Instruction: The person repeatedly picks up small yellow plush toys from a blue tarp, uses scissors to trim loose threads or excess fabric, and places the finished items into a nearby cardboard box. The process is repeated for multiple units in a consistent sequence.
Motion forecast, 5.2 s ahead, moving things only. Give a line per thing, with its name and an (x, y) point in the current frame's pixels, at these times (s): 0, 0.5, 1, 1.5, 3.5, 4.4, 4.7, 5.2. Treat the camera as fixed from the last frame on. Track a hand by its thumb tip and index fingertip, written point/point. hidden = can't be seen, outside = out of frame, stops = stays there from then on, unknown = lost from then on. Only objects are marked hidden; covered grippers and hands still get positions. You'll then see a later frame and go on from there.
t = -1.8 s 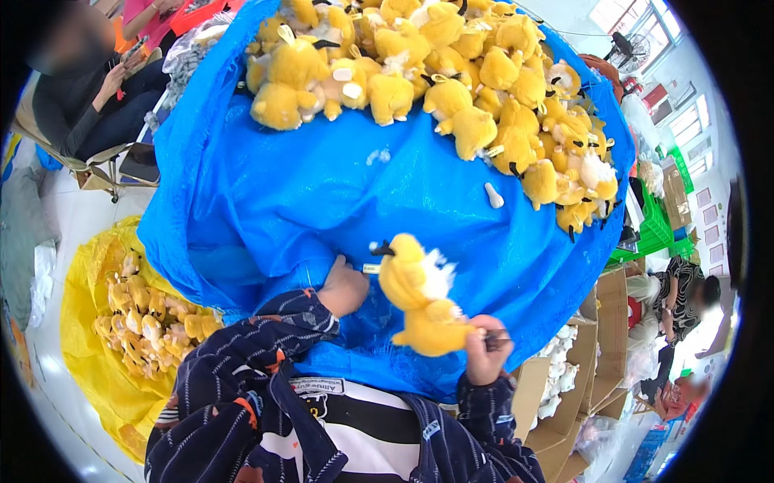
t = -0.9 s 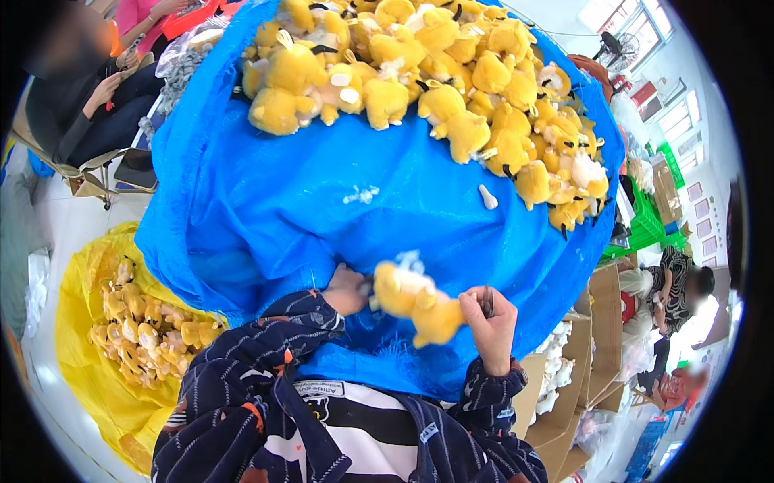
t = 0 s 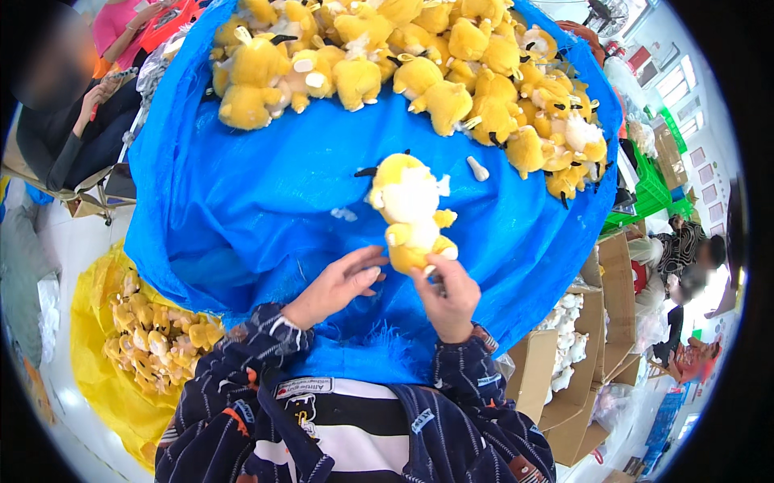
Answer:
yellow plush toy: (411, 215) (375, 225) (374, 231) (377, 237) (382, 284) (381, 289) (382, 289) (371, 274)
small metal thread snips: (435, 278) (389, 288) (390, 292) (416, 273) (380, 301) (374, 295) (413, 297) (449, 259)
left hand: (378, 273)/(386, 254) (382, 247)/(384, 227) (373, 251)/(375, 230) (377, 257)/(371, 232) (380, 302)/(381, 257) (382, 308)/(384, 262) (381, 308)/(386, 265) (374, 292)/(378, 260)
right hand: (413, 271)/(428, 258) (379, 291)/(393, 280) (389, 299)/(392, 278) (401, 274)/(398, 302) (380, 312)/(377, 287) (364, 308)/(364, 288) (394, 297)/(398, 284) (427, 253)/(433, 237)

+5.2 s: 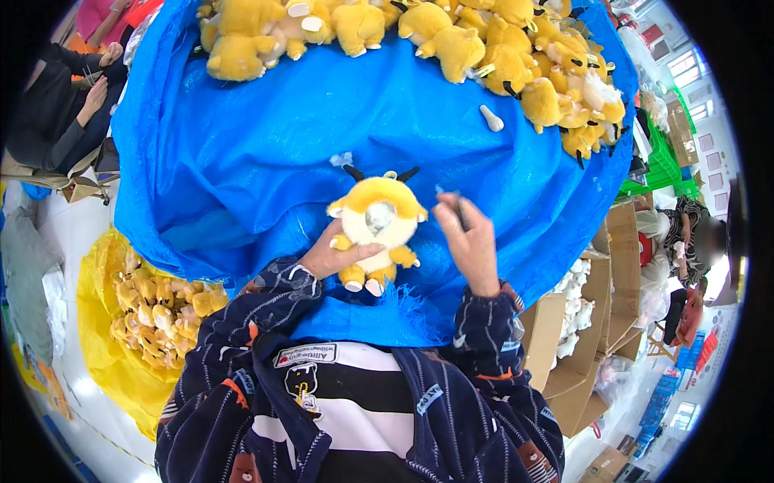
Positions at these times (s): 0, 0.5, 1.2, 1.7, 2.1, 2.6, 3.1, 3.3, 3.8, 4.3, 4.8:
yellow plush toy: (376, 229) (376, 236) (362, 238) (366, 239) (394, 223) (376, 198) (362, 192) (361, 190) (359, 203) (353, 227) (48, 347)
small metal thread snips: (461, 214) (436, 232) (417, 228) (416, 217) (449, 199) (446, 217) (415, 250) (426, 225) (398, 266) (415, 238) (413, 226)
left hand: (380, 250)/(383, 214) (346, 214)/(361, 201) (364, 221)/(364, 204) (372, 218)/(377, 202) (385, 245)/(389, 212) (369, 220)/(360, 190) (363, 214)/(352, 180) (363, 214)/(353, 181) (317, 192)/(334, 176) (315, 224)/(339, 207) (104, 222)/(110, 181)
right hand: (437, 206)/(442, 190) (412, 234)/(412, 223) (395, 233)/(389, 229) (395, 224)/(389, 222) (436, 195)/(420, 194) (429, 213)/(416, 205) (397, 239)/(409, 231) (405, 231)/(410, 225) (388, 261)/(395, 254) (378, 259)/(387, 221) (388, 227)/(379, 226)

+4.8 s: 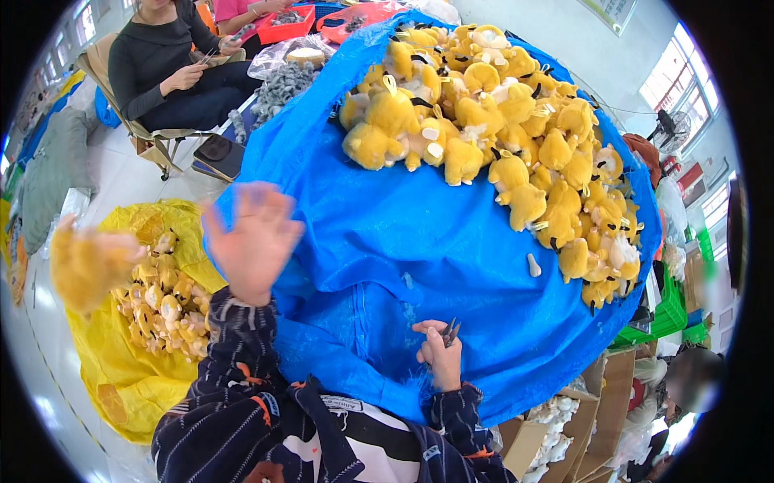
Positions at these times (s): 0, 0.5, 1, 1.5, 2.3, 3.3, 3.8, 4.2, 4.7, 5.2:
yellow plush toy: (382, 129) (404, 157) (442, 315) (426, 328) (410, 334) (399, 308) (406, 339) (423, 335) (414, 348) (411, 353)
small metal thread snips: (449, 333) (463, 340) (467, 340) (449, 344) (414, 343) (457, 331) (432, 336) (458, 331) (445, 339) (440, 344)
clump of white stuffing: hidden hidden (458, 313) (417, 348) (401, 351) (445, 312) (435, 312) (427, 311) (418, 310) (418, 310)
left hand: (216, 212)/(246, 186) (391, 182)/(385, 156) (413, 328)/(426, 304) (421, 337)/(422, 306) (406, 326)/(409, 315) (391, 295)/(394, 279) (406, 332)/(412, 310) (417, 366)/(425, 337) (414, 380)/(413, 364) (402, 388)/(400, 374)
right hand: (430, 328)/(421, 325) (444, 333)/(438, 327) (440, 334)/(459, 316) (429, 338)/(452, 317) (411, 349)/(413, 330) (441, 326)/(456, 310) (410, 338)/(422, 324) (436, 331)/(437, 321) (423, 342)/(425, 335) (417, 347)/(420, 339)

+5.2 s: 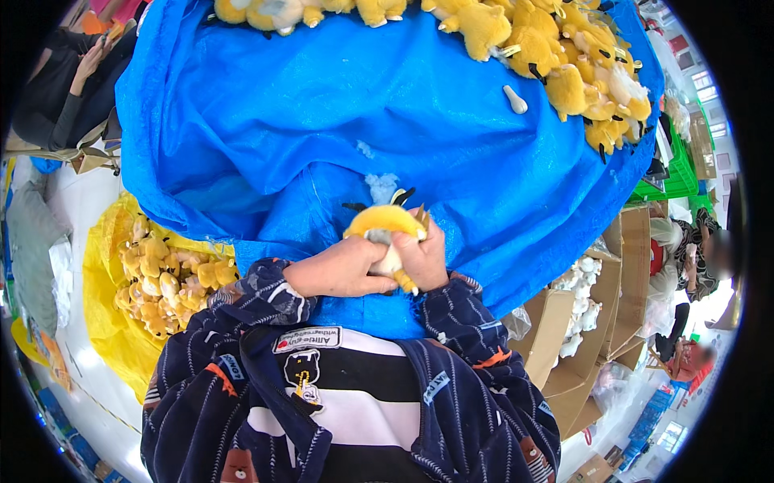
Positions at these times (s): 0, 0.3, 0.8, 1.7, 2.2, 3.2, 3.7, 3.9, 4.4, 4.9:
yellow plush toy: (387, 242) (402, 220) (383, 171) (360, 171) (351, 166) (356, 161) (359, 170) (354, 166) (354, 167) (362, 175)
small metal thread snips: (422, 221) (448, 198) (475, 208) (454, 206) (445, 223) (408, 211) (451, 202) (468, 228) (414, 213) (434, 235)
left hand: (392, 287)/(386, 269) (383, 251)/(384, 231) (390, 196)/(397, 168) (370, 190)/(377, 172) (363, 185)/(365, 162) (371, 191)/(385, 170) (364, 206)/(383, 196) (359, 196)/(379, 187) (354, 192)/(383, 185) (369, 200)/(381, 178)
right hand: (394, 232)/(397, 221) (418, 208)/(415, 197) (429, 201)/(443, 174) (422, 208)/(413, 189) (418, 222)/(424, 210) (396, 218)/(403, 195) (422, 206)/(413, 189) (429, 222)/(441, 193) (404, 222)/(420, 193) (405, 229)/(415, 201)

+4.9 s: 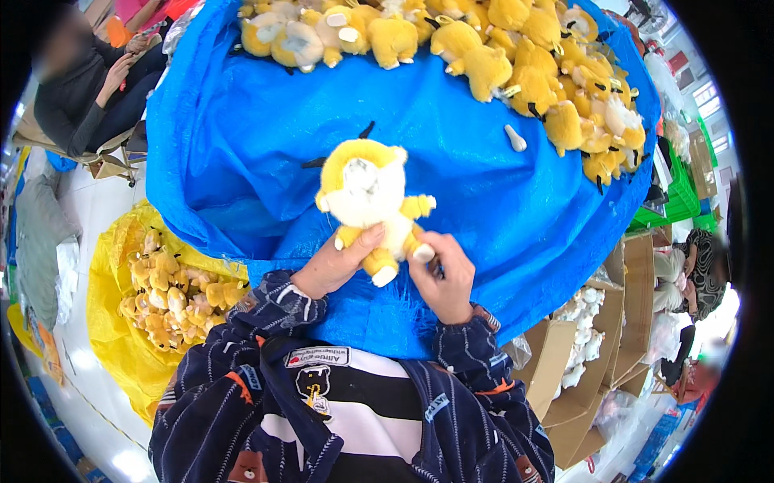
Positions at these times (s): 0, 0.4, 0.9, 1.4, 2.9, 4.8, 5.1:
yellow plush toy: (371, 208) (391, 223) (402, 256) (400, 245) (582, 260) hidden hidden
yellow plush toy: (342, 30) (342, 30) (342, 30) (342, 30) (342, 30) (347, 39) (318, 40)
small metal thread snips: (435, 264) (428, 265) (400, 280) (469, 247) (582, 330) (445, 244) (442, 247)
left hand: (377, 231)/(389, 212) (387, 252)/(385, 214) (390, 272)/(397, 228) (391, 257)/(400, 235) (351, 204)/(357, 196) (307, 48)/(334, 55) (298, 40)/(308, 36)
right hand: (410, 259)/(419, 233) (406, 258)/(417, 228) (371, 289)/(374, 257) (445, 241)/(446, 228) (580, 311)/(579, 302) (424, 244)/(418, 242) (420, 246)/(415, 243)

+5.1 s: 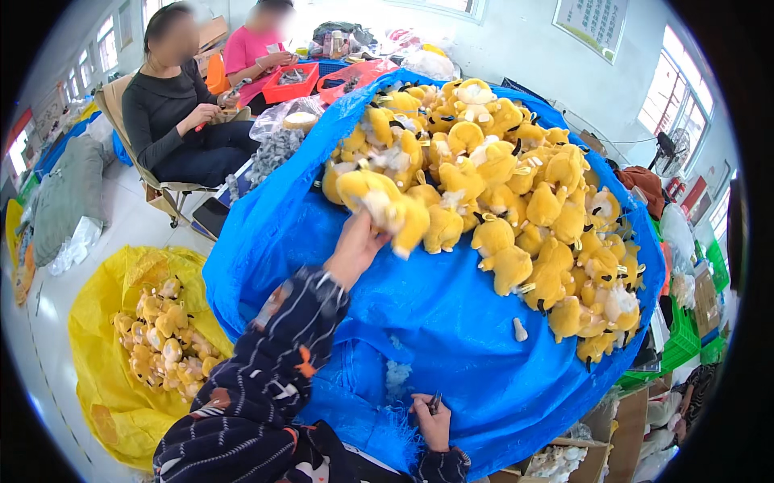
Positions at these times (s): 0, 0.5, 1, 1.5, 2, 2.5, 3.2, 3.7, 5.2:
yellow plush toy: (385, 208) (383, 362) (352, 368) (363, 388) (371, 386) (375, 400) (387, 400) (381, 400) (387, 388)
small metal thread snips: (434, 405) (415, 384) (393, 406) (416, 400) (442, 417) (467, 396) (424, 407) (419, 412) (436, 389)
left hand: (369, 203)/(378, 200) (375, 365)/(377, 341) (362, 369)/(365, 352) (367, 382)/(369, 366) (368, 378)/(373, 361) (368, 386)/(377, 370) (378, 378)/(381, 379) (369, 364)/(381, 363) (363, 395)/(386, 366)
right hand: (416, 400)/(412, 396) (385, 384)/(407, 360) (372, 401)/(388, 384) (402, 390)/(408, 383) (406, 414)/(412, 411) (441, 386)/(435, 387) (393, 404)/(438, 371) (389, 403)/(405, 386) (408, 383)/(413, 371)

